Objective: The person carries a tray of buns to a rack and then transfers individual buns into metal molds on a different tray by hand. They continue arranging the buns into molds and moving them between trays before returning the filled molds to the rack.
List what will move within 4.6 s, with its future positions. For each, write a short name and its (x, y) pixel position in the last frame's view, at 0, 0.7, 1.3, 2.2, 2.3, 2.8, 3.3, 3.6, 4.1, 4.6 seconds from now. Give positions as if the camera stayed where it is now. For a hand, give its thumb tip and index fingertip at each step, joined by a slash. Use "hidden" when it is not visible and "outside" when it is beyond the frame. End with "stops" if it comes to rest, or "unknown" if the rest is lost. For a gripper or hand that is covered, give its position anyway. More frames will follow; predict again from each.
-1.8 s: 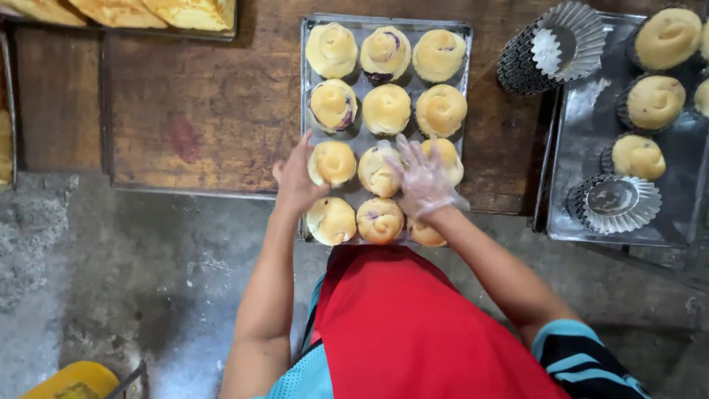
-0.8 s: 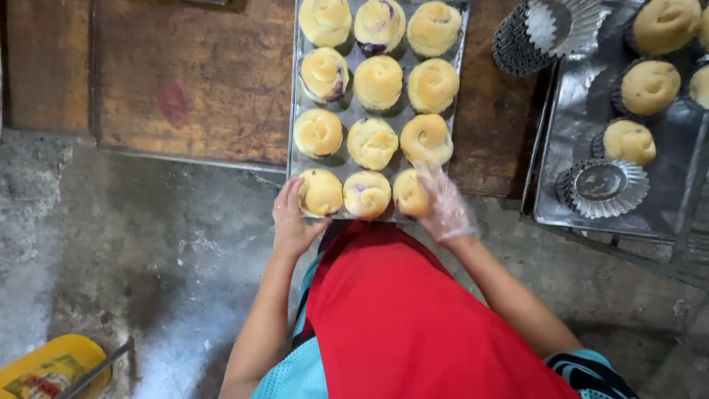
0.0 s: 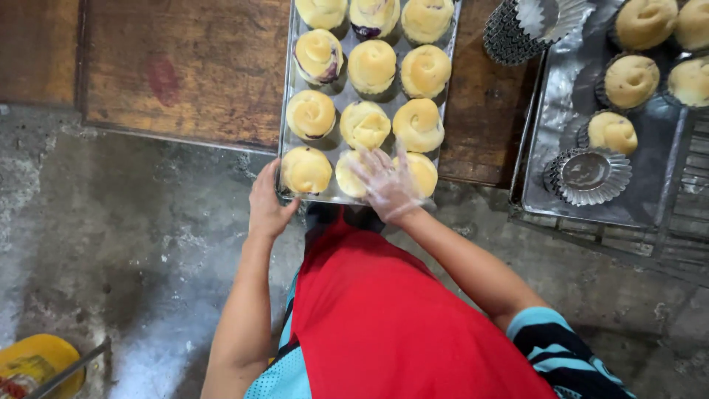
metal tray of twelve buns: (369, 94) (384, 103) (386, 96) (416, 107) (420, 111) (432, 132) (568, 225) (632, 295) outside outside
left hand: (298, 196)/(276, 161) (309, 212)/(301, 202) (313, 202)/(309, 195) (339, 205)/(340, 171) (334, 207)/(339, 171) (342, 259)/(336, 211) (460, 303)/(467, 258) (516, 318)/(532, 286) (623, 318)/(651, 301) (651, 292)/(670, 271)
right hand: (362, 197)/(351, 161) (444, 212)/(449, 204) (450, 204)/(455, 199) (469, 200)/(462, 184) (465, 207)/(460, 191) (454, 248)/(450, 241) (522, 338)/(519, 333) (555, 393)/(553, 377) outside (692, 385)/(687, 370)

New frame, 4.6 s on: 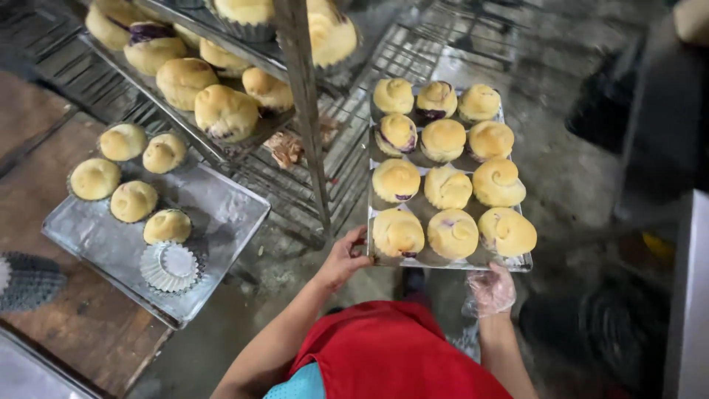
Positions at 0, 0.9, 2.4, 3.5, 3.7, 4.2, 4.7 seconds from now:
metal tray of twelve buns: (445, 170) (445, 100) (440, 121) (398, 148) (395, 141) (368, 166) (368, 166)
crumpled brown paper: (290, 146) (290, 146) (346, 157) (196, 179) (209, 169) (222, 159) (221, 159)
left hand: (370, 262)/(370, 228) (322, 221)/(324, 218) (323, 152)/(316, 149) (206, 183)/(215, 165) (210, 171)/(220, 151) (218, 159)/(233, 143) (230, 164)/(246, 151)
right hand: (495, 263)/(487, 251) (495, 140)/(486, 142) (437, 151)/(431, 151) (396, 165)/(388, 158) (399, 165)/(399, 151) (370, 107)/(369, 104) (374, 119)/(377, 125)

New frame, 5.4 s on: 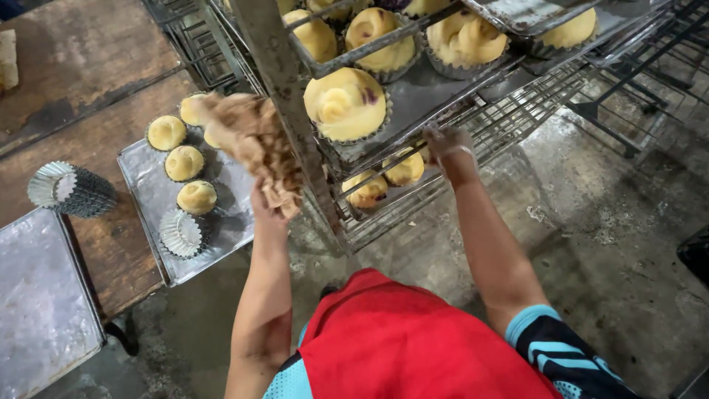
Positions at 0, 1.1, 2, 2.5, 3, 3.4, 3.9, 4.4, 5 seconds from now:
crumpled brown paper: (257, 146) (255, 340) outside outside outside (90, 311) (152, 238) (164, 242) (150, 251)
tall stack of fluted metal molds: (70, 190) (70, 190) (70, 190) (70, 190) (70, 190) (70, 190) (47, 279) (57, 278) (93, 278)
left hand: (265, 172)/(280, 161) (263, 357)/(271, 340) outside outside outside (115, 332)/(111, 309) (135, 287)/(118, 274) (121, 290)/(96, 288) (214, 331)/(205, 312)
right hand: (424, 130)/(429, 139) (440, 189)/(446, 184) outside outside outside/(93, 388) (188, 303)/(196, 274) (206, 259)/(214, 238) (213, 259)/(218, 247) (300, 283)/(303, 274)

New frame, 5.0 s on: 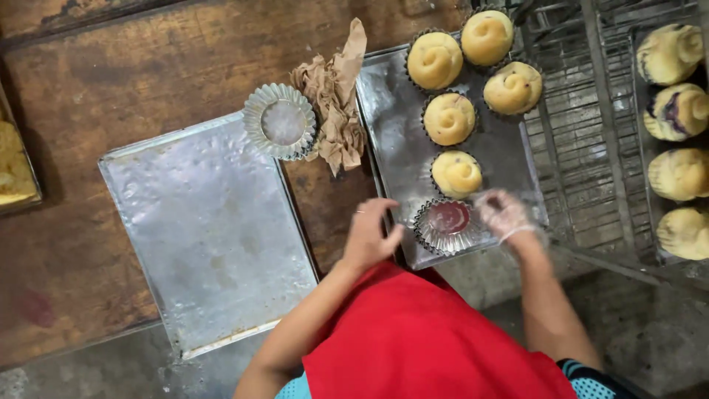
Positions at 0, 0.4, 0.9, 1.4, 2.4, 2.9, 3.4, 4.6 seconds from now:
short stack of fluted metal molds: (446, 226) (446, 232) (421, 230) (333, 181) (319, 195) stops
golden swirled bun: (456, 174) (456, 174) (456, 174) (456, 174) (432, 213) (420, 217) (409, 237) (417, 222)
fluted metal mold: (454, 178) (454, 178) (454, 178) (454, 178) (425, 217) (399, 220) (394, 241) (397, 228)
left hand: (400, 227)/(393, 204) (417, 243)/(406, 208) (400, 248)/(391, 219) (324, 206)/(302, 183) (434, 245)/(412, 195) (430, 260)/(398, 191) (400, 244)/(388, 198) (428, 251)/(392, 196)
right hand: (481, 198)/(482, 188) (465, 213)/(467, 203) (446, 219)/(449, 202) (365, 168)/(364, 156) (447, 193)/(440, 185) (435, 201)/(415, 202) (425, 230)/(405, 212) (433, 203)/(413, 191)

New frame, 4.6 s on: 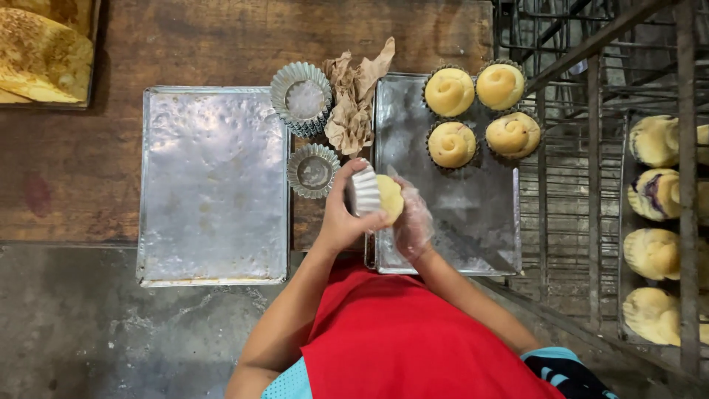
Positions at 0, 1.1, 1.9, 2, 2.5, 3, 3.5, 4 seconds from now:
golden swirled bun: (387, 199) (304, 202) (149, 98) (157, 109) (175, 110) stops
fluted metal mold: (364, 191) (141, 229) outside outside outside (262, 170) (300, 135) (333, 142)
golden swirled bun: (452, 144) (452, 144) (452, 144) (452, 144) (452, 144) (452, 144) (452, 144) (451, 126)
fluted metal mold: (450, 151) (450, 151) (450, 151) (450, 151) (450, 151) (450, 151) (450, 151) (443, 135)
left hand: (386, 215)/(367, 161) (161, 236)/(204, 192) (45, 293)/(92, 249) (41, 292)/(93, 248) (85, 265)/(126, 224) (213, 205)/(242, 179) (333, 174)/(313, 138) (351, 185)/(330, 137)
right hand: (406, 190)/(392, 178) (320, 175)/(280, 181) (144, 119)/(114, 69) (161, 134)/(125, 91) (165, 174)/(148, 152) (332, 164)/(336, 160) (396, 152)/(400, 151) (430, 146)/(458, 97)

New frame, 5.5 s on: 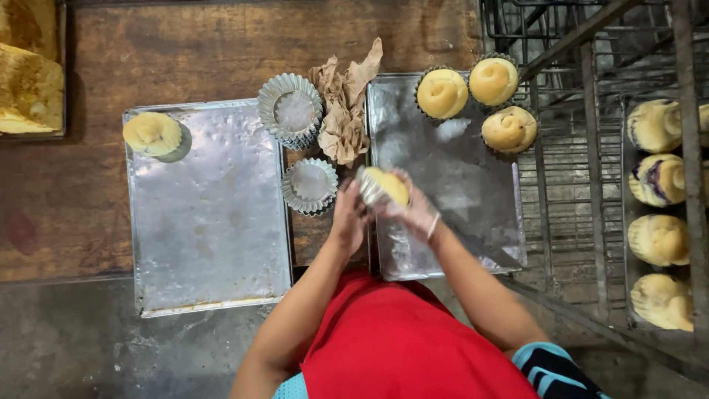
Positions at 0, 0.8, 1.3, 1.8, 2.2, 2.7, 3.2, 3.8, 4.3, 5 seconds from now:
golden swirled bun: (387, 186) (360, 214) (380, 225) (392, 222) (392, 215) (347, 222) (228, 248) (179, 241) (192, 210) (143, 130)
fluted metal mold: (374, 193) (353, 220) (363, 225) (365, 216) (373, 212) (338, 222) (227, 244) (190, 255) (77, 279) (92, 304)
left hand: (353, 183)/(353, 175) (324, 227)/(352, 175) (360, 250)/(375, 168) (380, 267)/(386, 155) (391, 275)/(377, 174) (344, 259)/(334, 196) (240, 287)/(197, 204) (184, 296)/(121, 226) (71, 311)/(35, 254) (84, 326)/(64, 285)
right hand: (385, 212)/(387, 168) (381, 252)/(388, 178) (400, 250)/(392, 183) (443, 182)/(409, 171) (425, 187)/(388, 172) (365, 187)/(337, 189) (243, 221)/(238, 205) (221, 217)/(193, 224) (222, 187)/(198, 193) (156, 144)/(139, 113)

